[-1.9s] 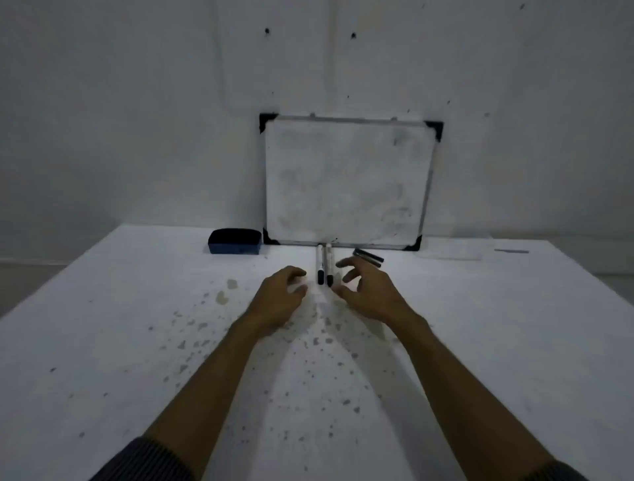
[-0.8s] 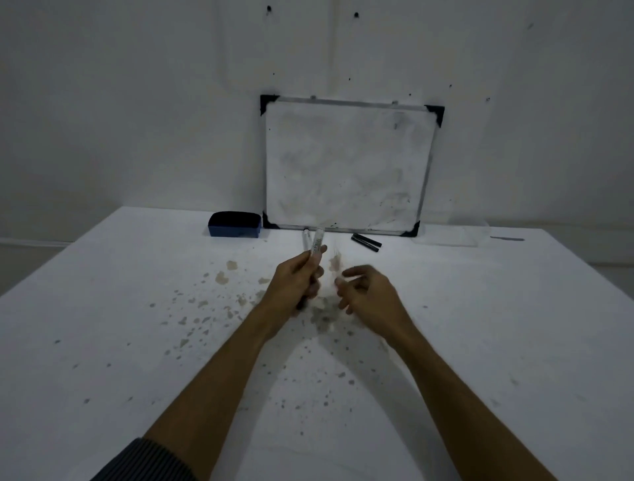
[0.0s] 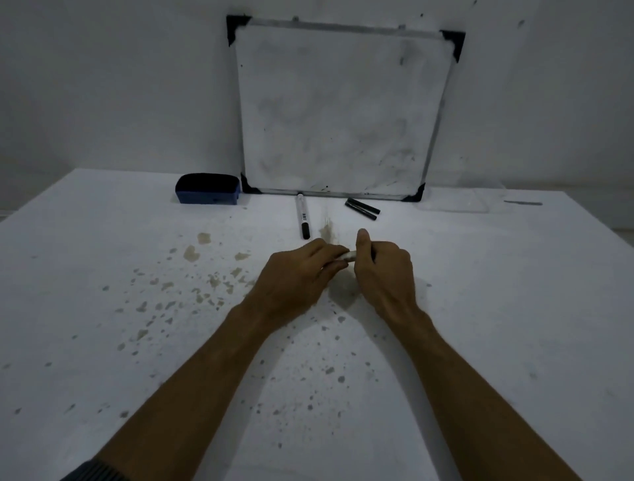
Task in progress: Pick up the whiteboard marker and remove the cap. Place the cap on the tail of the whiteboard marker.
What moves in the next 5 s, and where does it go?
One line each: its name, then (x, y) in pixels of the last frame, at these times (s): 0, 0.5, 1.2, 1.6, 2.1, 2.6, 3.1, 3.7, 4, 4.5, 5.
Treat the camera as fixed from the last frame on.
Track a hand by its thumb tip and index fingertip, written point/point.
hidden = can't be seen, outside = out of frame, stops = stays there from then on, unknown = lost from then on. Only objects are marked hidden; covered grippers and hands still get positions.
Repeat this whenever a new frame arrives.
white marker with red label and black cap: (339, 259) (333, 264) (311, 284) (281, 268) (295, 264) (315, 268) (318, 226) (339, 242) (308, 229) (322, 233) (361, 258)
small white marker end plug: hidden hidden hidden (378, 242) (372, 259) (335, 279) stops
black ink refill stick: hidden hidden hidden hidden hidden hidden hidden (383, 260) (367, 246) (382, 234) (403, 228)
left hand: (341, 260)/(343, 246) (338, 262)/(343, 252) (329, 263)/(336, 289) (295, 246)/(315, 269) (306, 233)/(321, 248) (338, 241)/(338, 252) (324, 225)/(332, 222) (343, 232)/(351, 238) (305, 219)/(318, 232) (327, 219)/(329, 241) (372, 246)/(354, 248)
right hand: (362, 230)/(363, 271) (356, 228)/(358, 277) (349, 240)/(354, 280) (391, 218)/(386, 258) (338, 255)/(345, 249) (352, 235)/(345, 232) (359, 231)/(349, 234) (379, 236)/(359, 235) (362, 242)/(348, 242) (401, 239)/(395, 232) (421, 235)/(416, 228)

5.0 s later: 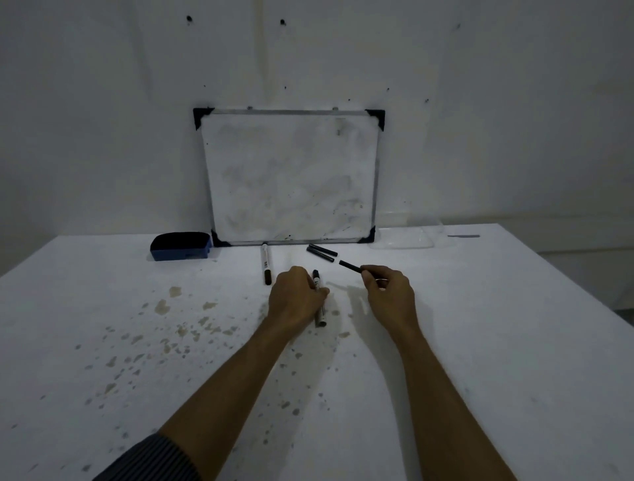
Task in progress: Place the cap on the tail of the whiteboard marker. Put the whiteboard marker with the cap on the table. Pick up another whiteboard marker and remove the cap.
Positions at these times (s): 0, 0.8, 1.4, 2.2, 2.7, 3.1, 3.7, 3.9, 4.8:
white marker with red label and black cap: (319, 298) (317, 300) (317, 300) (318, 296) (315, 288) (277, 284) (277, 282) (285, 288) (279, 295)
black ink refill stick: (354, 268) (410, 220) (394, 242) stops
black ink refill stick: (320, 255) (320, 255) (320, 255) (320, 255) (320, 255) (320, 255) (320, 255) (323, 266) (315, 277)
left hand: (327, 286)/(312, 289) (396, 277)/(384, 268) (396, 277)/(384, 269) (299, 289)/(305, 272) (308, 298)/(307, 276) (275, 279)/(275, 276) (275, 275)/(284, 279) (282, 284)/(288, 278) (290, 292)/(288, 279)
right hand: (367, 272)/(363, 267) (424, 218)/(421, 216) (409, 215)/(405, 214) (305, 309)/(326, 303) (323, 278)/(318, 283) (327, 261)/(328, 262) (329, 262)/(328, 262) (338, 275)/(332, 272) (315, 279)/(313, 264)

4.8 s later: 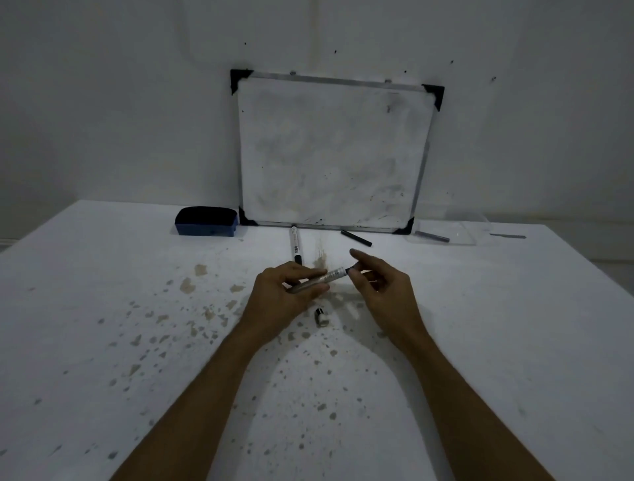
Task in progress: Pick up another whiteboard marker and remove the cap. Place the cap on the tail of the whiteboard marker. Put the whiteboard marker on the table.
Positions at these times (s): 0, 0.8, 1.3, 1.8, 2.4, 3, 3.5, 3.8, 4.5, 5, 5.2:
white marker with red label and black cap: (311, 284) (309, 272) (318, 282) (317, 278) (318, 283) (352, 266) (422, 259) (410, 252) stops
small white marker end plug: (321, 316) (348, 269) (352, 270) (348, 267) hidden hidden hidden hidden hidden hidden hidden
left hand: (327, 283)/(324, 269) (315, 268)/(317, 261) (326, 280)/(328, 270) (323, 275)/(325, 267) (320, 273)/(326, 292) (340, 249)/(341, 264) (359, 269)/(353, 253) (360, 267)/(353, 252) (318, 258)/(318, 244) (303, 239)/(292, 241) (299, 245)/(291, 241)
right hand: (354, 271)/(352, 254) (359, 264)/(351, 263) (363, 258)/(352, 266) (354, 267)/(346, 256) (347, 275)/(341, 265) (350, 267)/(341, 267) (423, 258)/(427, 258) (410, 253)/(419, 253) (371, 262)/(373, 256) (353, 262)/(357, 260) (363, 256)/(361, 258)

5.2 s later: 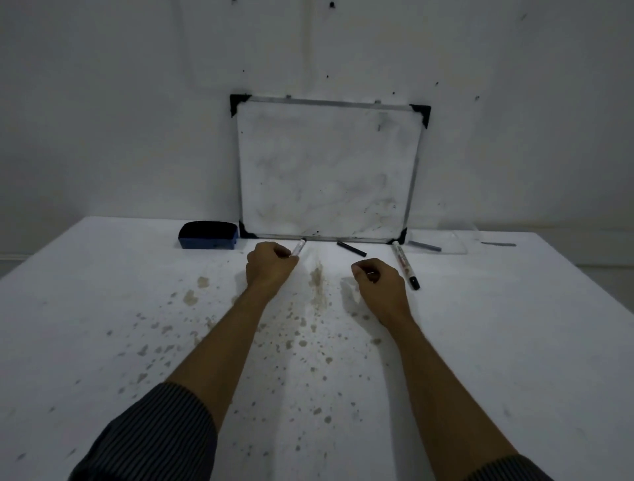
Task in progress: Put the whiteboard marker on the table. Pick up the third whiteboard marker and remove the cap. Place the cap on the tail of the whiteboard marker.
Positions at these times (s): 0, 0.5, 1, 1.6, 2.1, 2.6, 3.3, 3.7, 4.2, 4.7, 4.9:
white marker with black cap: (294, 253) (327, 310) (337, 315) (320, 339) (344, 316) (342, 311) (361, 286) (380, 283) (379, 280) (337, 292) (345, 286)
small black marker end plug: hidden (356, 294) hidden hidden (354, 272) hidden hidden (306, 280) (314, 284) stops
left hand: (296, 256)/(289, 253) (324, 309)/(333, 302) (333, 316)/(340, 302) (328, 316)/(340, 337) (322, 294)/(326, 296) (306, 286)/(307, 305) (318, 280)/(320, 310) (300, 275)/(305, 287) (314, 277)/(302, 264) (318, 290)/(346, 296) (319, 288)/(348, 293)
right hand: (357, 266)/(355, 268) (368, 286)/(357, 287) (357, 291)/(357, 325) (349, 301)/(351, 333) (349, 294)/(340, 303) (355, 302)/(332, 301) (349, 286)/(339, 296) (367, 282)/(355, 292) (371, 278)/(356, 289) (324, 300)/(326, 299) (331, 294)/(330, 294)

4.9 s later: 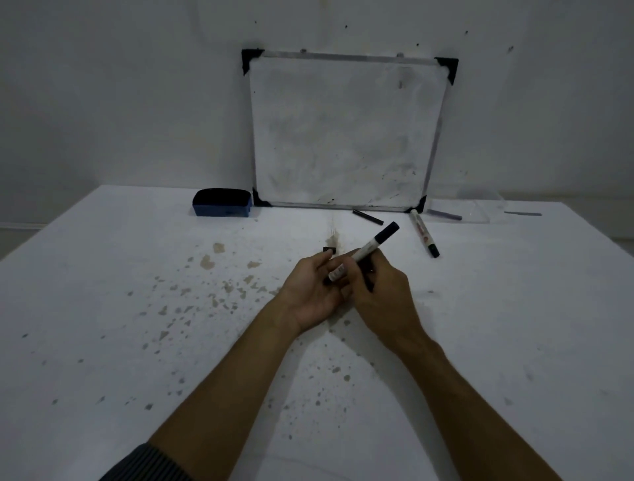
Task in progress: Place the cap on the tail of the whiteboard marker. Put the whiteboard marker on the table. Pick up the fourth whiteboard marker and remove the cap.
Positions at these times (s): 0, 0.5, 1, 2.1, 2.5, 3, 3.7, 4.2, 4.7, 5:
white marker with black cap: (364, 251) (398, 248) (377, 258) (364, 285) (364, 285) (364, 285) (370, 272) (358, 271) (335, 238) (329, 234)
black ink refill stick: (327, 281) (341, 273) (332, 249) (461, 190) (463, 195) (453, 209) stops
left hand: (336, 253)/(366, 258) (346, 263)/(364, 275) (328, 256)/(331, 251) (458, 189)/(457, 186) (458, 192)/(457, 191) (462, 196)/(458, 194) (309, 263)/(314, 258) (348, 275)/(354, 251) (336, 234)/(338, 221) (330, 230)/(331, 221)
right hand: (350, 257)/(348, 258) (390, 243)/(377, 260) (376, 268)/(384, 251) (473, 252)/(492, 240) (474, 250)/(491, 238) (482, 250)/(488, 241) (367, 288)/(386, 273) (374, 272)/(374, 262) (382, 224)/(386, 218) (372, 218)/(377, 220)

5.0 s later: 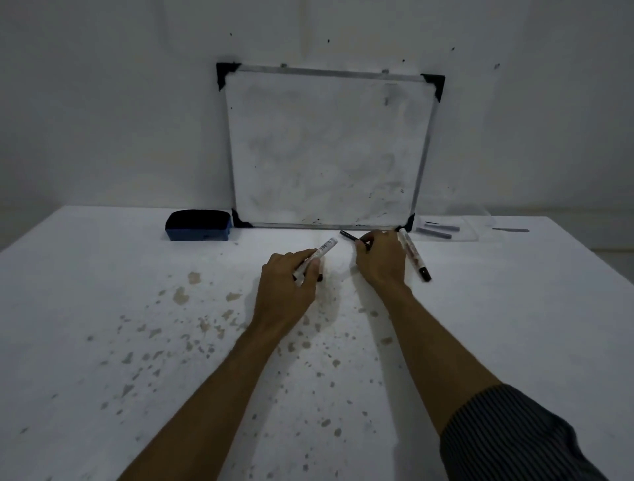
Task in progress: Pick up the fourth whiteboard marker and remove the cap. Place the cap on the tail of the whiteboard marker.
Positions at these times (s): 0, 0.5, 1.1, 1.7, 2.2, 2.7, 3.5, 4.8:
white marker with black cap: (315, 258) (315, 256) (318, 288) (315, 284) (284, 260) (308, 266) (323, 287) (344, 271)
small black marker end plug: (319, 278) (319, 278) (319, 278) (319, 278) (319, 278) (332, 276) (356, 274) (368, 242)
black ink refill stick: (354, 238) (382, 261) (374, 270) (347, 273) hidden hidden hidden hidden
left hand: (316, 258)/(317, 248) (313, 257)/(325, 268) (323, 294)/(327, 279) (312, 286)/(323, 286) (274, 259)/(293, 269) (304, 270)/(315, 272) (323, 287)/(329, 278) (323, 268)/(334, 278)
right hand: (360, 240)/(365, 241) (396, 271)/(389, 269) (380, 269)/(370, 268) (358, 278)/(350, 267) (309, 284)/(313, 263) (370, 276)/(360, 264) (361, 275)/(356, 263) (346, 285)/(342, 278)

